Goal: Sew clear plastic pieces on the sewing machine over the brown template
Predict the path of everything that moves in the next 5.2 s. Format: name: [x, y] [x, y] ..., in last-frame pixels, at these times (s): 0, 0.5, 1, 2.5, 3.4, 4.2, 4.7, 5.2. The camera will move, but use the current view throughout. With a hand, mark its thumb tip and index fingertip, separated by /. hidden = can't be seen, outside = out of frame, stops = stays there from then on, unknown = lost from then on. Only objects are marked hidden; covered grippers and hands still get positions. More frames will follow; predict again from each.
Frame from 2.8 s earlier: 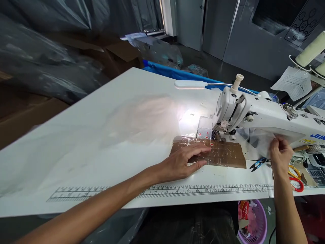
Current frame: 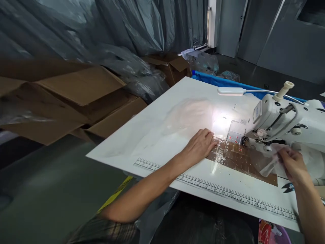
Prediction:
clear plastic piece: [213, 146] [221, 145] [222, 153] [226, 166] [231, 164] [219, 190] [165, 130] hidden
left hand: [216, 141]/[215, 141] [230, 162]/[231, 158] [230, 162]/[232, 154] [221, 149]/[227, 137] [242, 155]/[238, 151] [232, 171]/[231, 166] [167, 117]/[168, 120] [156, 111]/[161, 110]
right hand: [274, 148]/[273, 149] [270, 138]/[269, 146] unknown

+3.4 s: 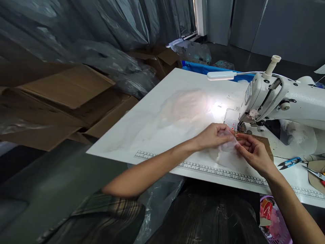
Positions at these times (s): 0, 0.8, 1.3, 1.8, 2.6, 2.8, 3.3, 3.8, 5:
clear plastic piece: [227, 148] [217, 171] [157, 119] hidden hidden hidden hidden hidden hidden
clear plastic piece: hidden hidden hidden [152, 111] [220, 150] [221, 157] [227, 142] [230, 142] [230, 154]
left hand: [236, 138]/[234, 136] [228, 153]/[227, 150] [156, 104]/[159, 109] [147, 104]/[153, 103] [218, 139]/[219, 143] [226, 141]/[223, 139] [227, 140]/[227, 130] [216, 136]/[228, 127] [234, 151]/[237, 143]
right hand: [232, 146]/[234, 138] [219, 170]/[219, 155] unknown

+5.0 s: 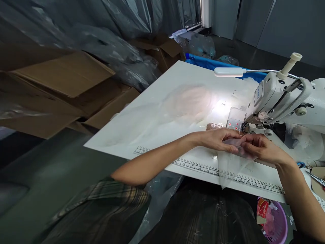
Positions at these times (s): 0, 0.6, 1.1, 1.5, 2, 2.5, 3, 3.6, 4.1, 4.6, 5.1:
blue thread snips: [302, 165] [302, 165] [302, 165] [302, 165] [302, 165] [302, 165] [258, 154] [238, 145] [278, 158] [281, 158] [244, 151]
clear plastic piece: [234, 156] [230, 152] [229, 144] [229, 144] stops
left hand: [238, 153]/[241, 145] [239, 147]/[231, 141] [239, 141]/[238, 128] [241, 148]/[240, 131] [241, 148]/[239, 130] [240, 147]/[239, 130] [240, 146]/[240, 128] [238, 144]/[238, 126] [239, 144]/[236, 129] [237, 145]/[239, 128] [237, 145]/[239, 126]
right hand: [238, 145]/[237, 148] [243, 149]/[244, 143] [237, 146]/[239, 150] [239, 150]/[236, 142] [239, 144]/[237, 146] [296, 170]/[288, 159] [258, 156]/[254, 157] [242, 147]/[240, 152] [270, 151]/[272, 146] [283, 162]/[281, 154] [248, 147]/[241, 154]

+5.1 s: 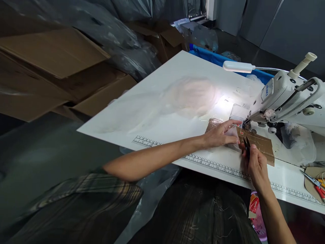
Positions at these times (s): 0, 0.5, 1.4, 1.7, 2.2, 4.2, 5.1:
blue thread snips: [247, 147] [239, 142] [286, 158] stops
clear plastic piece: [231, 138] [230, 137] [224, 144] [226, 144] [234, 140] hidden hidden
clear plastic piece: hidden hidden hidden hidden hidden [162, 94] [227, 134]
left hand: [238, 141]/[241, 124] [237, 140]/[240, 124] [229, 135]/[232, 131] [238, 136]/[236, 135] [232, 124]/[227, 125] [165, 84]/[167, 83] [233, 156]/[234, 154]
right hand: [251, 143]/[241, 150] [242, 140]/[237, 150] [236, 147]/[233, 142] [226, 142]/[230, 130] [251, 135]/[249, 134] [239, 152]/[236, 144] [246, 144]/[241, 140]

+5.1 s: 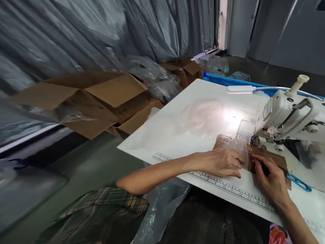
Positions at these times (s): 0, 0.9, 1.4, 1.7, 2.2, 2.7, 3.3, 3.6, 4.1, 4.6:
clear plastic piece: [235, 150] [235, 152] [233, 157] [232, 171] [243, 162] [240, 163] [233, 151] [236, 153] [242, 153] [242, 153]
left hand: [241, 175]/[243, 172] [235, 143]/[233, 143] [245, 153]/[242, 154] [245, 156]/[246, 159] [241, 158]/[244, 160] [245, 152]/[243, 155] [247, 140]/[246, 140] [249, 142]/[247, 140] [243, 159]/[241, 160] [242, 155]/[241, 159]
right hand: [255, 162]/[250, 157] [250, 169]/[240, 162] [259, 157]/[254, 144] [246, 173]/[235, 154] [260, 152]/[257, 148] [250, 158]/[246, 153] [247, 156]/[249, 155] [253, 154]/[247, 149] [255, 155]/[247, 148] [256, 159]/[248, 151]

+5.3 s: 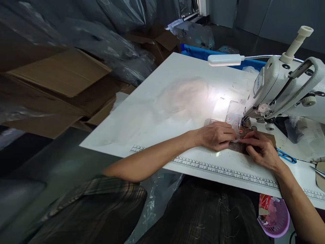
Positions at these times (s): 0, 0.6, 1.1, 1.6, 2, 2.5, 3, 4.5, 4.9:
clear plastic piece: [232, 137] [233, 135] [233, 135] [232, 135] [233, 134] [230, 137] [230, 136] [231, 131] [232, 129]
left hand: [229, 140]/[233, 144] [231, 142]/[230, 145] [231, 142]/[231, 144] [231, 143]/[231, 145] [232, 143]/[231, 144] [233, 149]/[236, 131] [233, 148]/[232, 132] [237, 130]/[241, 124] [238, 130]/[241, 125]
right hand: [247, 144]/[236, 142] [247, 141]/[237, 134] [245, 140]/[239, 132] [248, 141]/[238, 135] [247, 145]/[235, 140] [245, 146]/[234, 142] [245, 146]/[234, 142] [246, 140]/[237, 134] [247, 139]/[238, 133]

